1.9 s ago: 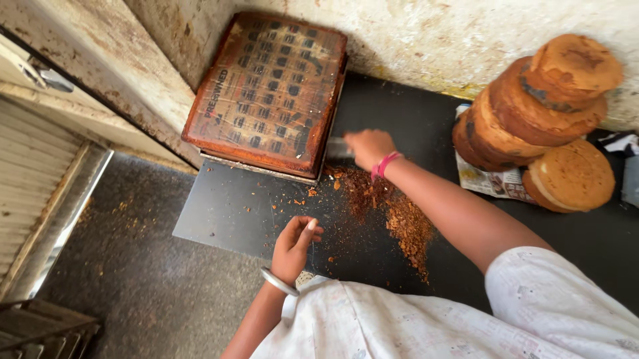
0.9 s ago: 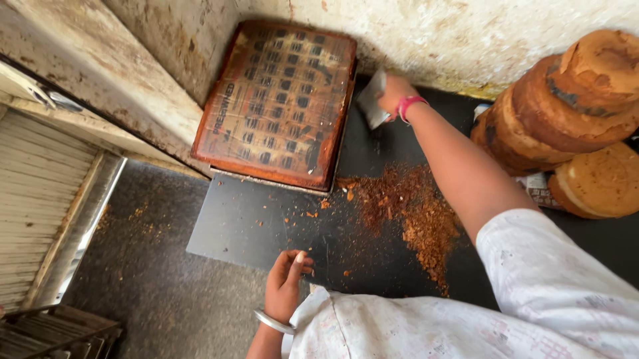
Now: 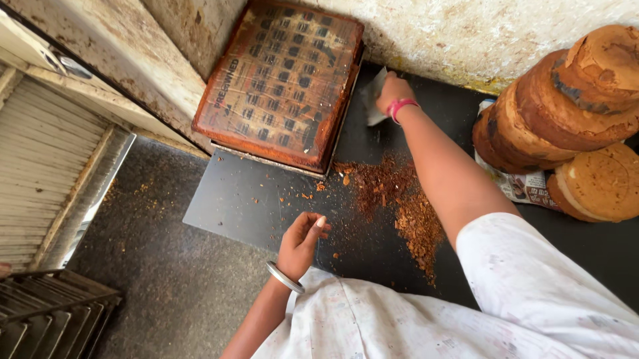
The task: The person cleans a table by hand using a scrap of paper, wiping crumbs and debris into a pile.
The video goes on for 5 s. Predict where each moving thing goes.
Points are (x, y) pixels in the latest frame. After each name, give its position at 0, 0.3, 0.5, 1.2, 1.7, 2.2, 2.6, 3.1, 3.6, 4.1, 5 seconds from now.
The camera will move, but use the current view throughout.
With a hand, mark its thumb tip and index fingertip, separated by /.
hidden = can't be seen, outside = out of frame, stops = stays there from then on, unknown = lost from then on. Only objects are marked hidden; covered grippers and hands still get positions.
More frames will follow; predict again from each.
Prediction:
white scraper card: (375, 98) (357, 165) (382, 140) (378, 155) (388, 161) (392, 155) (443, 106) (449, 134) (442, 168) (412, 182) (530, 216)
pile of brown cake crumbs: (397, 201) (400, 207) (405, 205) (402, 204) (403, 205) (407, 211) (412, 207) (412, 207) (410, 212) (390, 200) (405, 217)
left hand: (322, 222)/(326, 221) (319, 230)/(324, 231) (324, 227)/(328, 227) (331, 225)/(336, 224) (345, 227)/(348, 226) (341, 226)/(345, 225) (324, 226)/(329, 226) (337, 220)/(342, 220) (353, 220)/(357, 220) (363, 218)/(366, 219) (350, 219)/(355, 219)
right hand: (378, 94)/(390, 80) (358, 154)/(363, 138) (389, 134)/(390, 119) (388, 160)/(389, 145) (400, 175)/(404, 158) (406, 152)/(403, 148) (458, 110)/(461, 103) (462, 147)/(468, 136) (454, 190)/(463, 173) (427, 194)/(431, 185) (537, 223)/(557, 218)

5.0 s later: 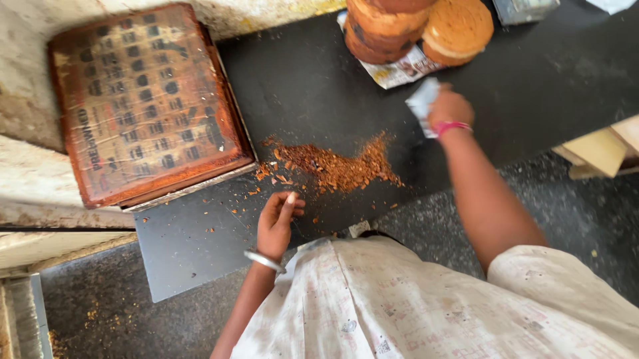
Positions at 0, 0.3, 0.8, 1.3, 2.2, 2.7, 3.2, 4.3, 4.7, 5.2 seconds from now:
white scraper card: (424, 105) (339, 145) (414, 192) (334, 151) (374, 151) (431, 154) (332, 141) (523, 98) (418, 126) (376, 200)
pile of brown cake crumbs: (334, 167) (317, 174) (323, 175) (305, 175) (310, 171) (319, 175) (309, 174) (305, 169) stops
left hand: (291, 199)/(297, 196) (309, 198)/(314, 197) (288, 202)/(295, 202) (306, 203)/(312, 202) (334, 196)/(337, 196) (322, 215)/(323, 213) (314, 220)/(315, 216) (328, 207)/(330, 206) (319, 202)/(322, 200) (258, 220)/(267, 219)
right hand: (432, 107)/(442, 94) (356, 148)/(360, 135) (415, 193)/(436, 183) (339, 159)/(350, 137) (387, 166)/(393, 148) (434, 167)/(449, 145) (346, 157)/(348, 132) (530, 111)/(540, 103) (426, 144)/(439, 136) (385, 216)/(394, 208)

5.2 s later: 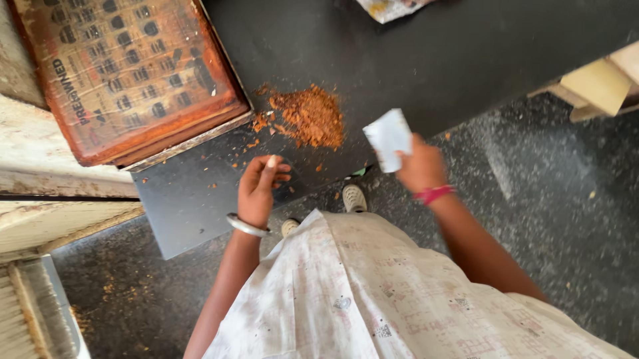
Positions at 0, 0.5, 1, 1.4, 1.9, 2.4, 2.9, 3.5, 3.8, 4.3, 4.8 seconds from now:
white scraper card: (389, 140) (369, 131) (426, 104) (372, 125) (451, 66) (370, 36) (269, 71) (284, 104) (296, 106) (297, 109) (263, 137)
pile of brown cake crumbs: (310, 117) (310, 117) (310, 117) (310, 117) (310, 117) (310, 117) (310, 117) (322, 117) (329, 119) (328, 121) (319, 110)
left hand: (270, 162)/(279, 162) (256, 184)/(265, 183) (262, 186)/(270, 185) (276, 170)/(285, 169) (295, 150)/(300, 150) (295, 157)/(298, 157) (273, 179)/(276, 177) (259, 176)/(263, 174) (255, 182)/(259, 181) (244, 187)/(249, 185) (231, 192)/(236, 189)
right hand: (400, 155)/(409, 146) (369, 141)/(378, 134) (417, 119)/(437, 104) (378, 134)/(398, 109) (450, 72)/(471, 55) (375, 38)/(380, 23) (283, 58)/(274, 59) (296, 88)/(282, 99) (306, 90)/(292, 105) (314, 93)/(299, 109) (283, 128)/(275, 129)

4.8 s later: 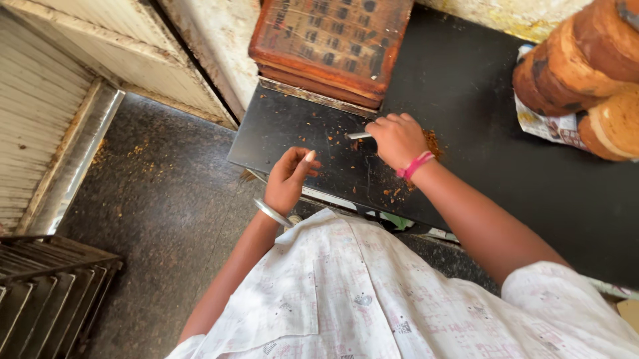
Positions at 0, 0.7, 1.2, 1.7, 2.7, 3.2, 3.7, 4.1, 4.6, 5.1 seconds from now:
white scraper card: (359, 136) (263, 119) (304, 134) (278, 123) (307, 130) (259, 113) (351, 179) (321, 182) (412, 178) (442, 233)
pile of brown cake crumbs: (423, 150) (397, 145) (397, 145) (397, 145) (397, 145) (397, 145) (397, 145) (397, 145) (405, 149) (404, 153)
left hand: (312, 157)/(314, 157) (235, 171)/(237, 172) (243, 155)/(246, 155) (244, 169)/(246, 168) (263, 170)/(264, 170) (235, 147)/(222, 142) (270, 173)/(246, 167) (282, 162)/(249, 153) (299, 169)/(271, 154) (313, 165)/(291, 144)
right hand: (380, 141)/(373, 137) (287, 116)/(258, 115) (330, 128)/(304, 124) (284, 109)/(284, 111) (322, 121)/(319, 122) (279, 109)/(258, 103) (361, 168)/(346, 175) (329, 167)/(321, 174) (415, 183)/(409, 177) (443, 236)/(459, 231)

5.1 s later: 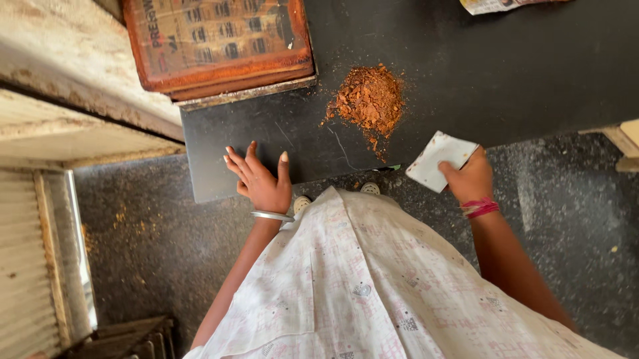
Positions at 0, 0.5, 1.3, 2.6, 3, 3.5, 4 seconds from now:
white scraper card: (440, 161) (401, 133) (430, 99) (340, 50) (349, 63) (343, 73) (312, 103)
pile of brown cake crumbs: (369, 99) (365, 98) (373, 102) (373, 102) (373, 102) (377, 104) (383, 88)
left hand: (284, 156)/(252, 144) (279, 151)/(252, 131) (282, 145)/(254, 125) (298, 140)/(260, 123) stops
right hand: (443, 164)/(456, 151) (398, 134)/(427, 122) (431, 107)/(454, 90) (357, 41)/(347, 46) (364, 50)/(345, 59) (355, 60)/(334, 72) (320, 98)/(306, 93)

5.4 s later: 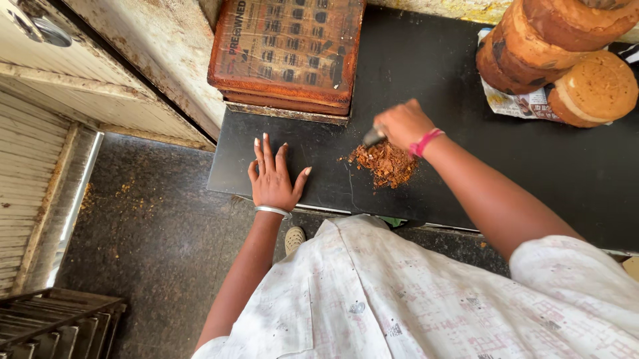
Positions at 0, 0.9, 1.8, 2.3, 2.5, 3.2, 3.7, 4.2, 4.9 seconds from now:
white scraper card: (374, 137) (366, 165) (388, 171) (419, 186) (437, 188) (394, 212) (378, 191) (389, 185) (475, 180)
pile of brown cake crumbs: (386, 163) (402, 147) (394, 150) (394, 152) (390, 152) (390, 152) (384, 150) (385, 146) (396, 145)
left hand: (307, 168)/(282, 144) (304, 168)/(280, 145) (302, 167)/(283, 149) (303, 166)/(284, 146) (302, 168)/(283, 149) (295, 171)/(277, 150) (292, 184)/(280, 158) (296, 181)/(282, 155) (337, 167)/(318, 142)
right hand: (385, 130)/(378, 135) (368, 169)/(360, 179) (401, 173)/(387, 165) (418, 187)/(419, 179) (440, 190)/(451, 177) (410, 227)/(403, 216) (387, 205)/(382, 195) (397, 202)/(391, 194) (475, 193)/(501, 174)

